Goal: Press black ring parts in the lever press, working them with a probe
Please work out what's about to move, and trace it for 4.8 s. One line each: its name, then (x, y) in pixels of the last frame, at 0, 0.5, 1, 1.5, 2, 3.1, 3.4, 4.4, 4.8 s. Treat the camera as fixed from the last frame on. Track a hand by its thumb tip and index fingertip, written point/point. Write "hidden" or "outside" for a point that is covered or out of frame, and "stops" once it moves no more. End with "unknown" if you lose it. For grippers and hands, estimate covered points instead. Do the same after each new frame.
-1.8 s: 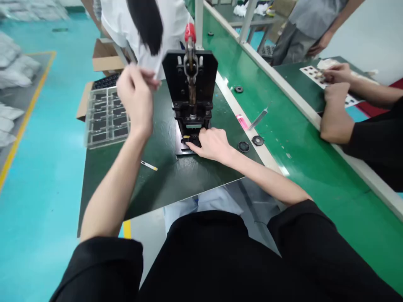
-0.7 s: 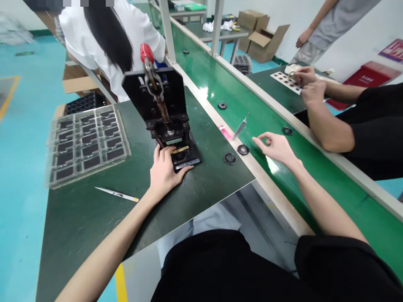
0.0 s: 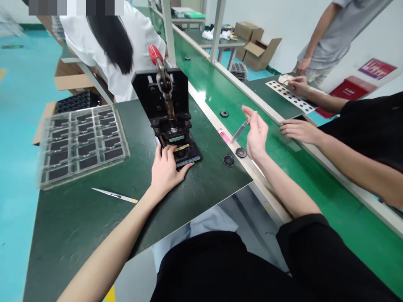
thin metal probe: (248, 124) (254, 131) (257, 134) (257, 117) (248, 118) (256, 154) (200, 147) (193, 141) (199, 162)
black ring part: (224, 113) (224, 113) (224, 113) (224, 113) (248, 128) (179, 189) (166, 199) (147, 197) (157, 190)
left hand: (192, 163)/(177, 147) (192, 164)/(176, 147) (192, 164)/(177, 146) (226, 170)/(226, 163) (242, 161)/(248, 156) (198, 186)/(192, 175) (193, 192)/(196, 183) (190, 192)/(186, 181) (190, 192)/(185, 180)
right hand: (255, 112)/(241, 109) (260, 122)/(248, 121) (250, 131)/(242, 139) (250, 117)/(249, 126) (239, 125)/(245, 126) (249, 157)/(241, 161) (195, 148)/(192, 153) (179, 148)/(178, 152) (187, 169)/(190, 172)

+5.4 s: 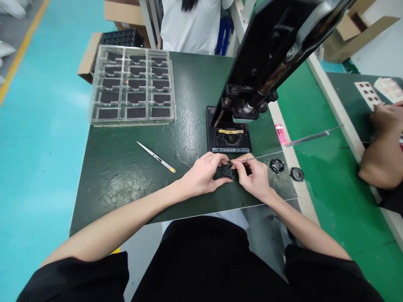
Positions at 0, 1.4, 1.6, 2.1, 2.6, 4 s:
thin metal probe: (257, 158) (246, 156) (284, 161) (269, 160) (263, 155) (266, 152)
left hand: (229, 180)/(227, 164) (230, 181)/(217, 163) (231, 181)/(216, 164) (231, 182)/(219, 165) (231, 181)/(220, 167) (230, 180)/(218, 171)
right hand: (234, 162)/(233, 167) (230, 162)/(230, 169) (266, 154)/(255, 152) (270, 165)/(260, 156) (250, 161)/(251, 162) (261, 152)/(260, 159)

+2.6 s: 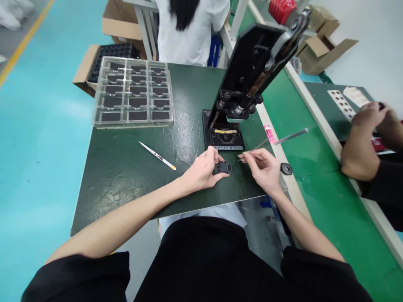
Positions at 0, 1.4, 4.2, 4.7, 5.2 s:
press lever with red grip: (283, 10) (283, 10) hidden (277, 4) (277, 4)
thin metal probe: (254, 148) (257, 146) hidden hidden (331, 199)
black ring part: (224, 168) (224, 167) (225, 134) stops
right hand: (244, 154)/(244, 156) (253, 145)/(252, 153) (329, 198)/(306, 186) (320, 198)/(299, 189) (325, 176)/(303, 190)

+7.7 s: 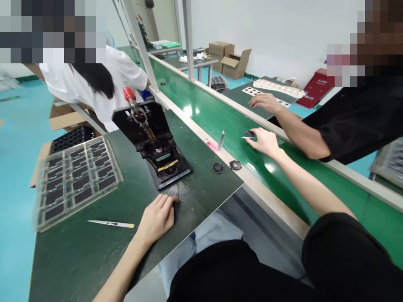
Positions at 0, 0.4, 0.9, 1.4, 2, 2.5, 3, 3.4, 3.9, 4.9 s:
thin metal probe: (252, 138) (249, 136) (253, 178) (247, 179) (230, 150) (208, 202) (212, 163) (180, 159) (181, 161) (202, 184)
black ring part: (218, 167) (218, 167) (218, 167) (212, 178) (139, 190) (140, 186) stops
black ring part: (205, 119) (205, 119) (205, 119) (205, 119) (223, 155) (194, 191) (188, 201) (181, 204) (173, 207) (170, 202)
left hand: (170, 205)/(177, 205) (169, 204)/(175, 205) (201, 188)/(201, 183) (217, 182)/(212, 172) (151, 192)/(137, 185) (162, 201)/(165, 193) (203, 208)/(205, 196) (194, 211)/(195, 210) (192, 207)/(184, 203) (192, 206)/(180, 201)
right hand: (246, 139)/(250, 133) (242, 138)/(244, 136) (247, 177)/(246, 179) (247, 177)/(245, 180) (220, 158)/(226, 153) (207, 190)/(204, 193) (206, 169)/(194, 171) (170, 162)/(177, 170) (170, 167)/(173, 171) (191, 197)/(192, 201)

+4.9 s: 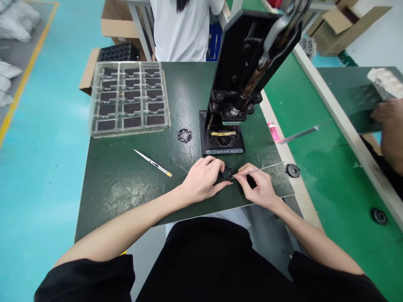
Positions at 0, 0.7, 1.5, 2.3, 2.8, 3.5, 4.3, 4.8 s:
thin metal probe: (258, 169) (246, 176) (297, 171) (260, 164) (247, 168) (243, 168) (245, 165) (305, 201)
black ring part: (225, 174) (226, 173) (225, 173) (222, 174) (223, 174) (222, 174) (223, 175) (223, 138)
left hand: (231, 183)/(221, 172) (232, 181)/(222, 174) (236, 188)/(221, 166) (231, 185)/(225, 167) (231, 185)/(226, 167) (231, 185)/(225, 167) (229, 181)/(224, 172) (237, 142)/(218, 131)
right hand: (237, 175)/(237, 180) (232, 178)/(229, 182) (263, 165)/(257, 167) (257, 169)/(248, 160) (241, 172)/(227, 170) (237, 171)/(239, 160) (234, 168)/(235, 175) (282, 190)/(274, 187)

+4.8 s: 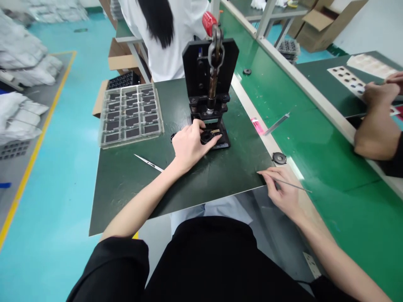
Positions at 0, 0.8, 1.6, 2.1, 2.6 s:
press lever with red grip: (210, 23) (210, 23) (210, 23) (215, 62) (219, 96)
thin metal probe: (286, 183) (283, 181) (284, 181) (276, 193) (282, 189)
left hand: (219, 138)/(201, 131) (213, 145)/(209, 139) (214, 143)/(208, 139) unknown

